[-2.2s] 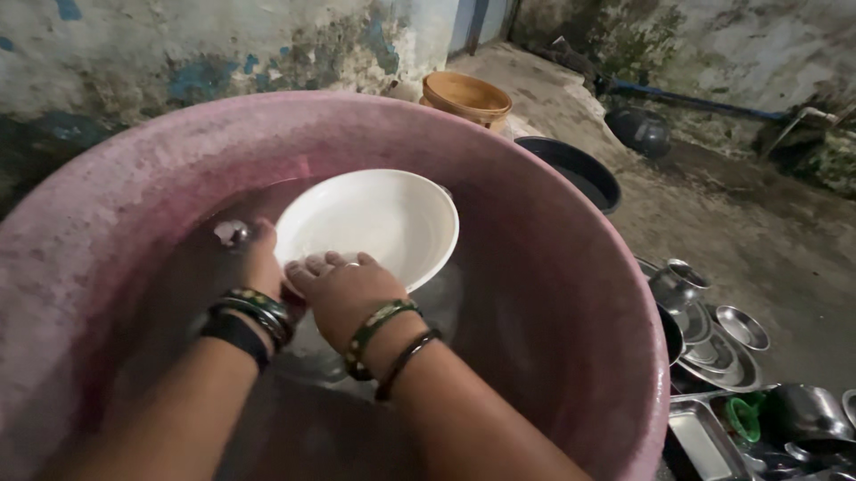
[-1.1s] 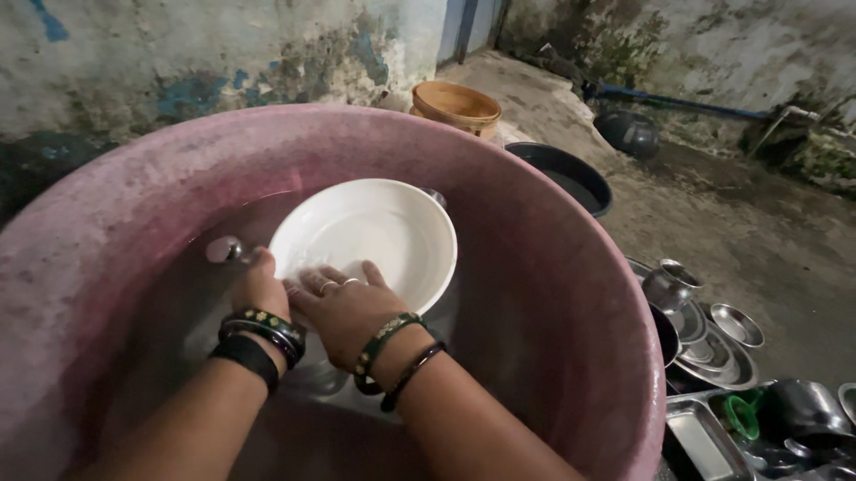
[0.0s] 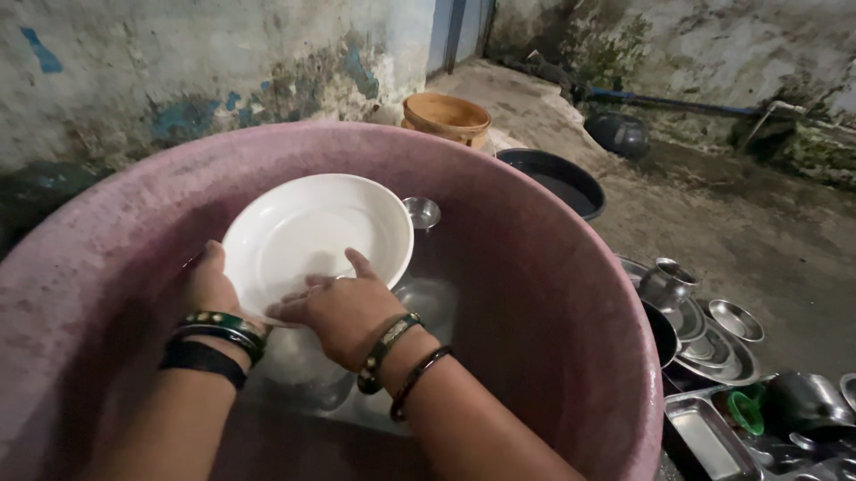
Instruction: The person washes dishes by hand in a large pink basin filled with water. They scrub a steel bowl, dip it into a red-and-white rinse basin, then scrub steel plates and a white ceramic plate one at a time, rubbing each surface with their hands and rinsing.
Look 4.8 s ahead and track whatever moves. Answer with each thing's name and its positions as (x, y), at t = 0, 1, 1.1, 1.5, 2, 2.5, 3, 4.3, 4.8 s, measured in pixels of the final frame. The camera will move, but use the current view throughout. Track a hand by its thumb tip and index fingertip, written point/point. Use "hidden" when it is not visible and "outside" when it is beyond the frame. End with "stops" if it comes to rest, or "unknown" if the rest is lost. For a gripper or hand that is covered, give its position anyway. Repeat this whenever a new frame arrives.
white round plate: (318, 246) (358, 262) (362, 266) (334, 253) (283, 259) (314, 305) (303, 294) (317, 256) (333, 255)
left hand: (212, 240)/(250, 236) (251, 267)/(285, 272) (257, 264)/(293, 274) (240, 240)/(266, 242) (198, 244)/(226, 254) (194, 335)/(219, 332) (375, 272)/(375, 237) (218, 249)/(232, 278) (239, 250)/(280, 252)
right hand: (326, 318)/(277, 316) (320, 331)/(289, 288) (315, 333)/(284, 297) (316, 327)/(265, 308) (294, 277)/(288, 262) (364, 261)/(350, 255) (379, 260)/(353, 257) (311, 330)/(280, 319) (314, 329)/(285, 319)

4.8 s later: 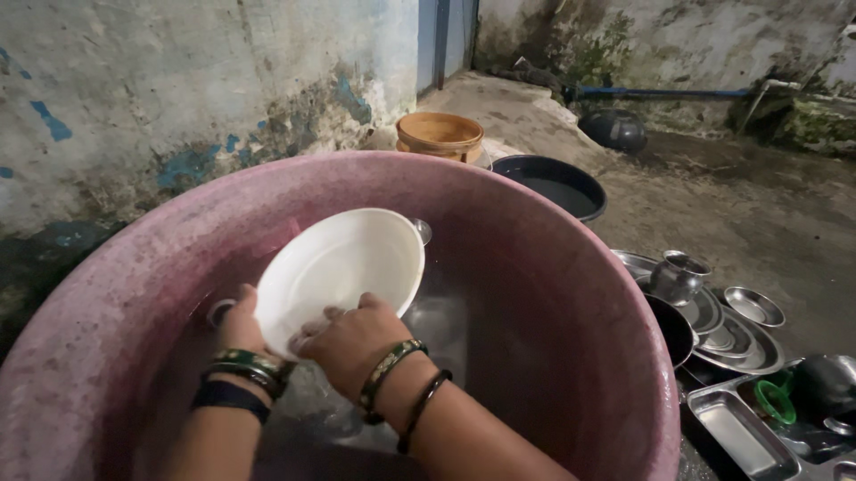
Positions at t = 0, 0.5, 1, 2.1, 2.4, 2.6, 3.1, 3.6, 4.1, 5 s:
white round plate: (341, 281) (359, 272) (356, 300) (321, 288) (301, 273) (291, 273) (273, 277) (306, 305) (313, 301) (316, 287)
left hand: (250, 285)/(290, 283) (256, 288)/(292, 290) (267, 277)/(271, 318) (222, 269)/(235, 280) (190, 280)/(222, 273) (186, 287)/(216, 293) (184, 289)/(236, 274) (222, 289)/(246, 306) (226, 312)/(248, 328) (219, 284)/(231, 288)
right hand: (328, 357)/(299, 349) (316, 354)/(296, 328) (297, 365)/(283, 345) (341, 332)/(370, 325) (319, 365)/(278, 347) (344, 351)/(323, 336) (327, 320)/(331, 317) (348, 333)/(334, 318) (348, 345)/(331, 348) (424, 282)/(405, 278)

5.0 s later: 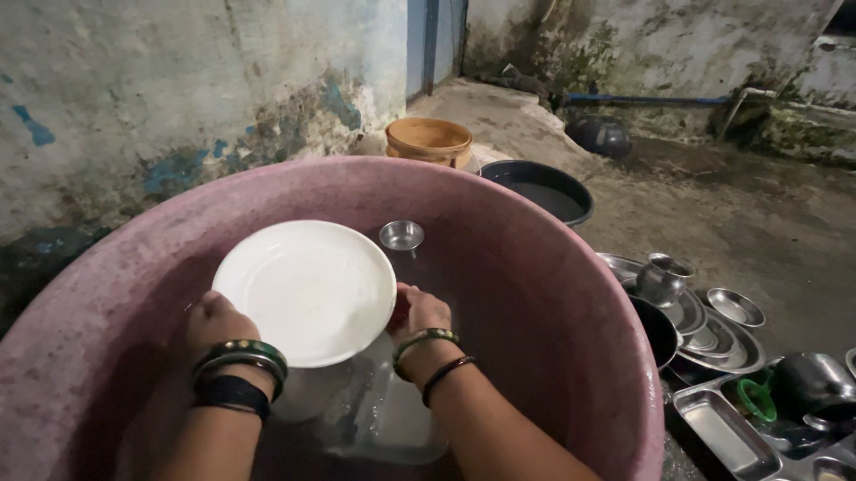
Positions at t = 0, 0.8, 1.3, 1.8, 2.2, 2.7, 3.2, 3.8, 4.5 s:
white round plate: (305, 293) (355, 293) (348, 306) (330, 307) (348, 344) (334, 308) (335, 299) (344, 315) (341, 306)
left hand: (206, 291)/(219, 295) (330, 277)/(316, 286) (260, 263)/(284, 304) (307, 256)/(304, 285) (376, 333)/(368, 346) (340, 301)/(328, 284) (335, 350)/(319, 317) (313, 326)/(293, 297) (312, 344)/(284, 301)
right hand: (414, 287)/(395, 283) (432, 303)/(411, 300) (297, 315)/(304, 266) (380, 263)/(374, 286) (370, 326)/(368, 330) (410, 301)/(398, 293) (385, 279)/(399, 262) (403, 311)/(408, 299) (393, 292)/(408, 276)

